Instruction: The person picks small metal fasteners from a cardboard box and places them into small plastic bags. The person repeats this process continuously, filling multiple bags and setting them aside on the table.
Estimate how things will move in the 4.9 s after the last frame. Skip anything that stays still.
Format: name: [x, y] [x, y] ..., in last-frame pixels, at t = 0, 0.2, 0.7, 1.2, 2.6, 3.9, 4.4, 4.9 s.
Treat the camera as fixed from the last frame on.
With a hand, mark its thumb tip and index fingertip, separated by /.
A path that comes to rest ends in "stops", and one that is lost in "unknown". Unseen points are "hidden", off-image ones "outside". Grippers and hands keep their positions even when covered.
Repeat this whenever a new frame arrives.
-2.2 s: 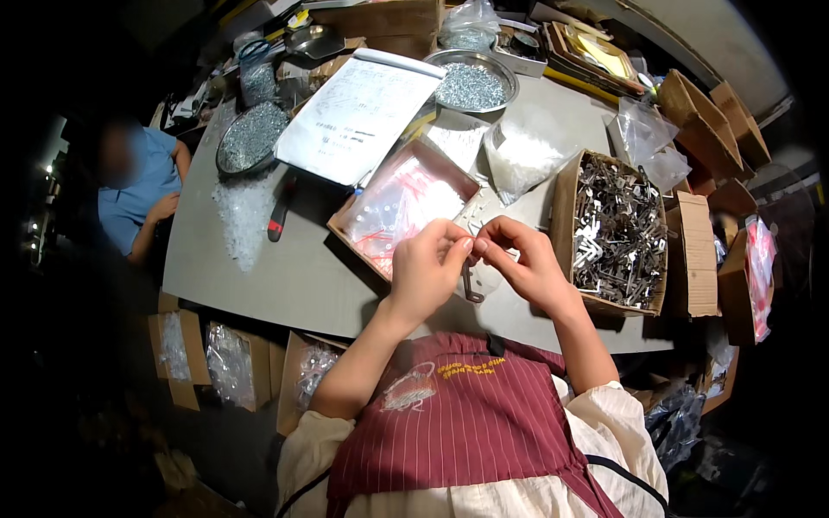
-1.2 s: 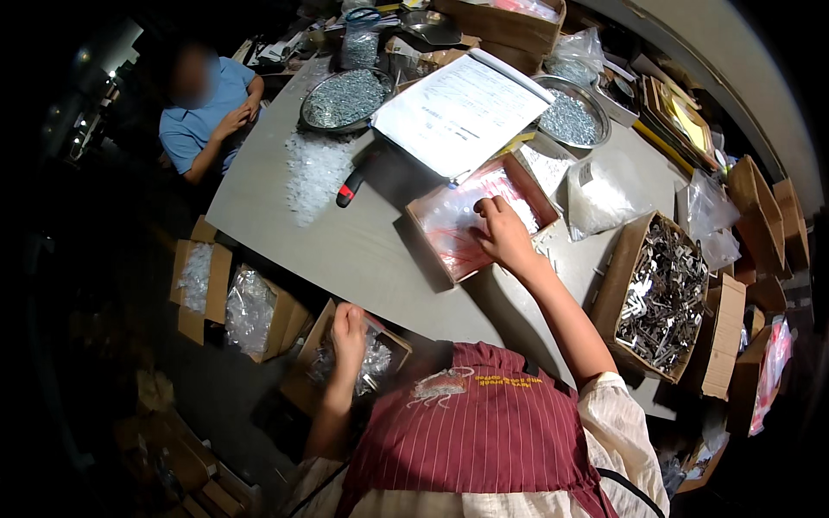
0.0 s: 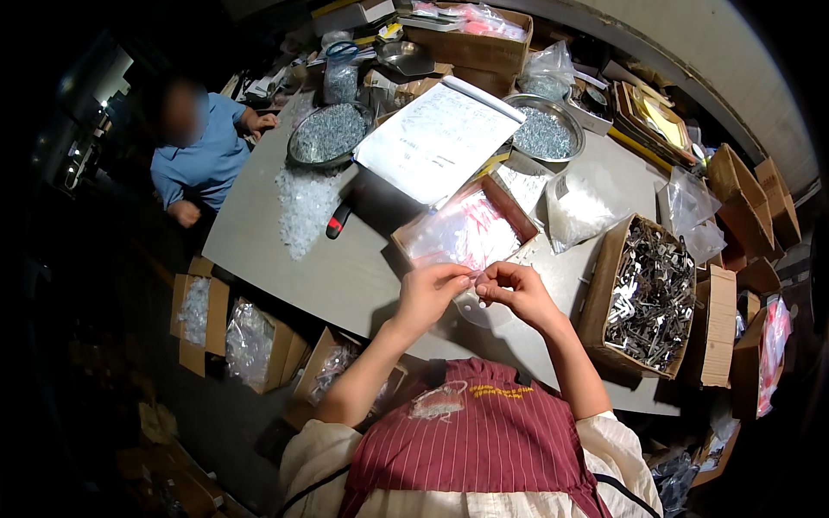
small clear zip bag: [477, 299] [466, 302] [478, 319] [479, 331] [495, 329] [483, 332] [480, 332] [495, 327]
small white plastic plug: hidden hidden hidden [534, 276] [495, 326] [483, 330] [481, 331] [495, 326]
left hand: [466, 277]/[464, 278] [457, 275]/[451, 279] [484, 322]/[473, 308] [481, 331]/[480, 318] [507, 333]/[503, 320] [496, 337]/[489, 326] [493, 339]/[487, 328] [507, 334]/[503, 322]
right hand: [480, 288]/[483, 287] [484, 309]/[484, 304] [513, 333]/[493, 308] [538, 281]/[546, 275] [550, 341]/[540, 316] [625, 315]/[625, 303] [656, 324]/[663, 313] [674, 320]/[674, 321]

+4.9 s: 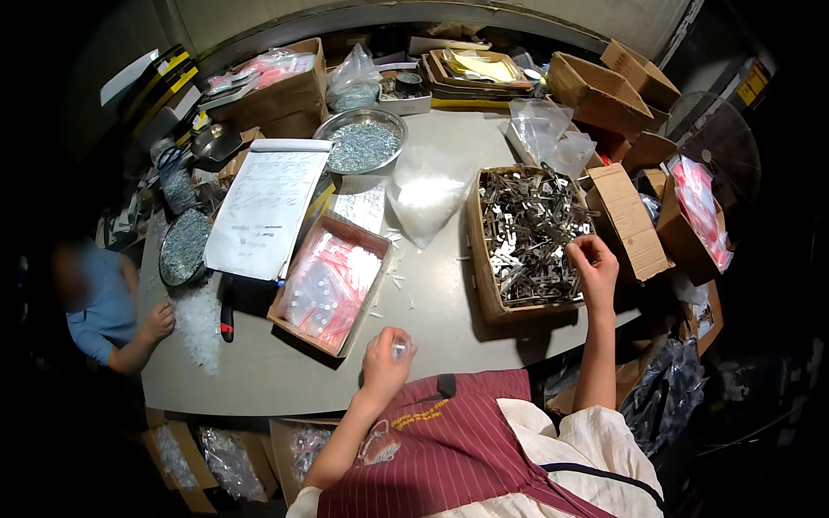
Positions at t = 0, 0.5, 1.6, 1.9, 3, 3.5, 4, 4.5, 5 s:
small clear zip bag: [399, 348] [408, 335] [369, 336] [341, 377] hidden hidden hidden hidden hidden
small clear zip bag: hidden hidden hidden hidden [331, 290] [344, 303] [382, 367] [380, 355] [381, 359]
slotted metal bracket: [569, 249] [405, 338] hidden hidden hidden hidden hidden hidden hidden
left hand: [414, 348]/[404, 340] [423, 339]/[413, 326] [361, 333]/[359, 336] [320, 367]/[324, 367] [316, 344]/[311, 331] [327, 316]/[328, 308] [363, 345]/[359, 340] [381, 356]/[372, 339] [392, 363]/[377, 351]
right hand: [570, 246]/[571, 247] [425, 338]/[416, 324] [373, 339]/[374, 327] [357, 359]/[354, 352] [344, 290]/[348, 278] [367, 304]/[363, 293] [398, 375]/[391, 363] [422, 373]/[387, 358] [401, 306]/[411, 297]

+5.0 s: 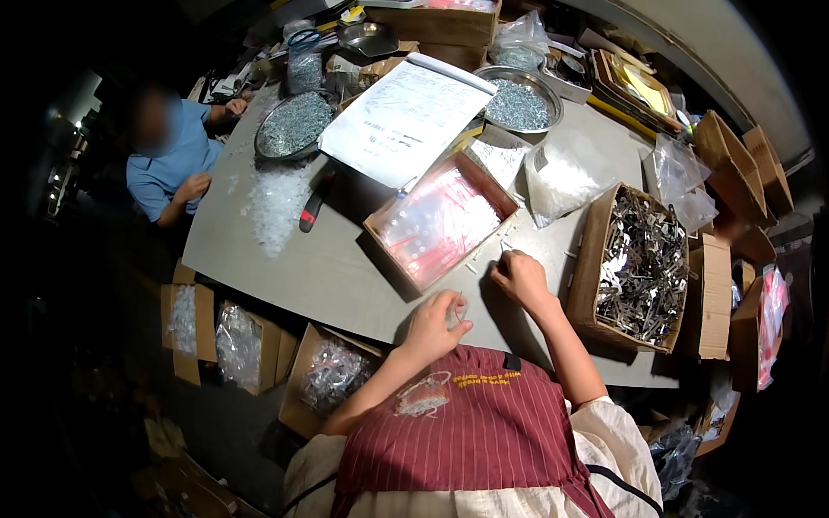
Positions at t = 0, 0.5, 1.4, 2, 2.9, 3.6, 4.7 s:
small clear zip bag: [457, 312] [457, 310] [474, 318] [477, 317] [504, 312] [496, 295] hidden
small white plastic plug: [497, 263] [479, 289] hidden hidden hidden hidden hidden
left hand: [465, 321]/[458, 304] [470, 321]/[464, 305] [487, 322]/[480, 313] [492, 326]/[485, 315] [516, 320]/[516, 302] [487, 288]/[484, 287] [330, 341]/[338, 340]
right hand: [494, 271]/[506, 267] [482, 297]/[483, 287] [588, 290]/[587, 272] [630, 281]/[628, 274] [528, 327]/[529, 313] [502, 296]/[504, 284] [445, 235]/[443, 229]

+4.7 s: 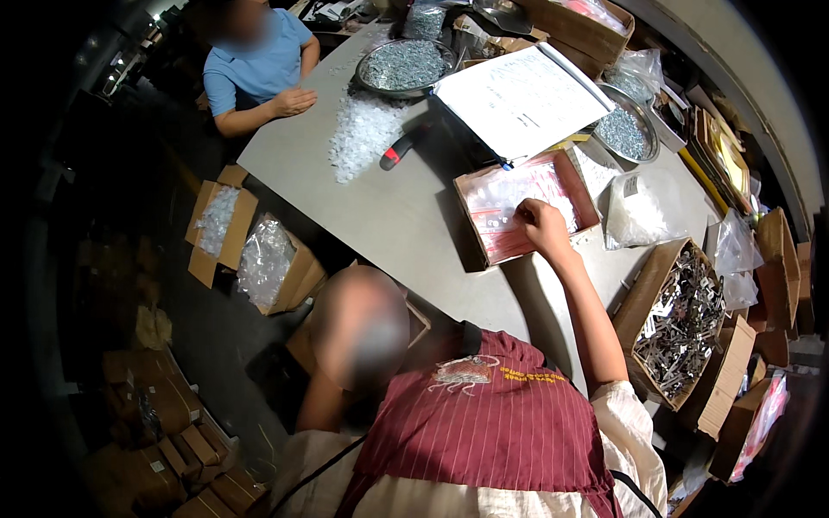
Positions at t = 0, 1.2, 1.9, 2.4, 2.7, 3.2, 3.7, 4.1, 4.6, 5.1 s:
small clear zip bag: [505, 211] [510, 310] [533, 302] [519, 299] [520, 298] [535, 318] [527, 308] [525, 311] [524, 303] [557, 314]
small white plastic plug: hidden [578, 254] [578, 254] [575, 242] [564, 284] hidden hidden hidden hidden hidden
left hand: [371, 285]/[379, 287] [503, 278]/[504, 276] [532, 306]/[538, 285] [524, 307]/[526, 290] [531, 311]/[530, 299] [542, 330]/[546, 315] [539, 320]/[537, 308] [538, 322]/[536, 312] [535, 316]/[534, 303] [566, 324]/[568, 309]
right hand: [520, 221]/[520, 215] [530, 317]/[532, 313] [550, 337]/[535, 305] [565, 259]/[575, 253] [555, 290]/[561, 281] [570, 343]/[563, 319] [688, 323]/[691, 328] [687, 335]/[689, 334] [680, 327]/[683, 329] [646, 331]/[648, 331]

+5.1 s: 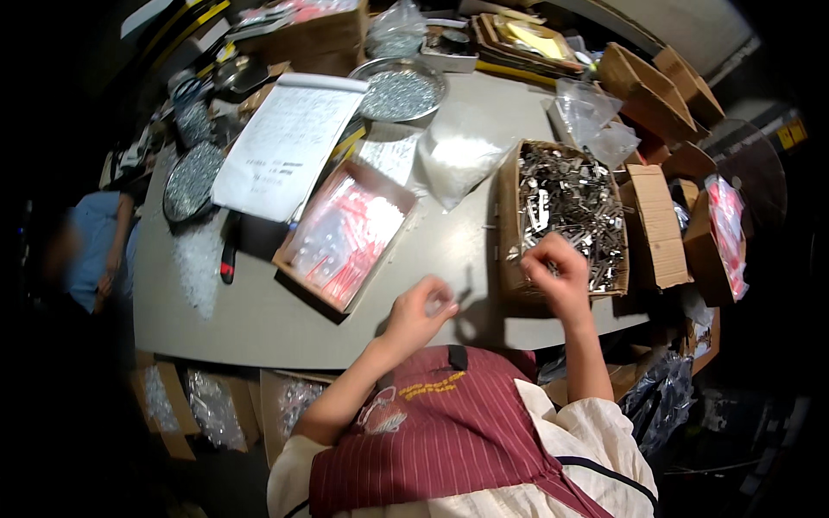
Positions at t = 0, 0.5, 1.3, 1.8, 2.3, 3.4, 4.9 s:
small clear zip bag: [438, 304] [423, 300] [436, 306] [416, 287] [404, 308] hidden hidden
small clear zip bag: hidden hidden hidden hidden hidden [365, 251] [412, 322]
slotted metal bracket: [534, 259] [588, 248] [437, 305] [433, 297] hidden hidden hidden
left hand: [452, 307]/[445, 293] [437, 300]/[425, 291] [447, 312]/[448, 297] [406, 268]/[412, 260] [382, 301]/[378, 302] [352, 281]/[349, 247] [418, 324]/[400, 323]
right hand: [528, 264]/[530, 262] [604, 240]/[599, 245] [467, 327]/[446, 310] [446, 274]/[444, 265] [400, 307]/[402, 299] [380, 240]/[379, 251] [498, 256]/[499, 250]

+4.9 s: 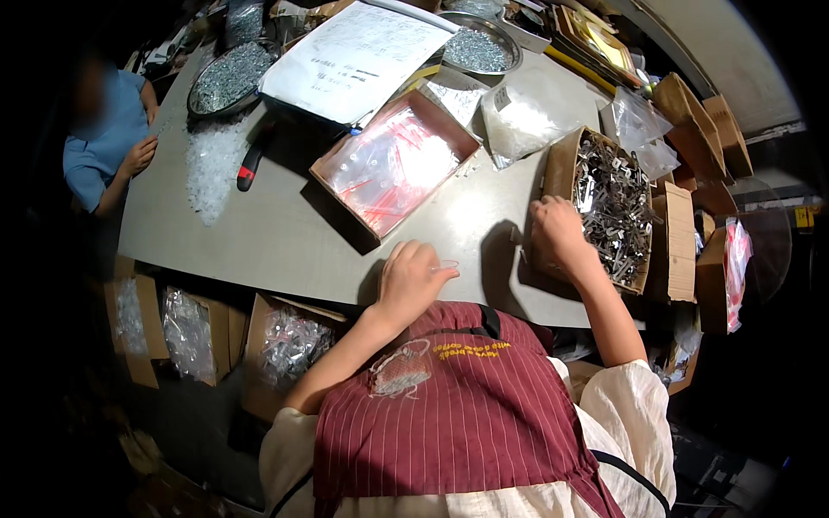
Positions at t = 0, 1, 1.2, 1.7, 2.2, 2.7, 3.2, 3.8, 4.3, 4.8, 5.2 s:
small clear zip bag: [446, 268] [450, 253] [451, 253] [453, 264] [453, 264] [436, 268] [430, 266] stops
small white plastic plug: hidden [493, 240] [495, 243] [477, 250] [457, 258] [434, 267] [428, 265] stops
left hand: [451, 271]/[433, 266] [451, 262]/[445, 246] [453, 263]/[447, 246] [442, 267]/[455, 246] [456, 266]/[458, 254] [448, 270]/[442, 261] [446, 267]/[439, 259] stops
right hand: [534, 226]/[534, 220] [504, 238]/[504, 232] [500, 249]/[498, 240] [483, 280]/[459, 259] [518, 274]/[504, 248] [622, 232]/[623, 223] [619, 235]/[624, 236] [617, 238]/[620, 242] [638, 230]/[639, 233] [629, 235]/[634, 237] [604, 247]/[615, 247]

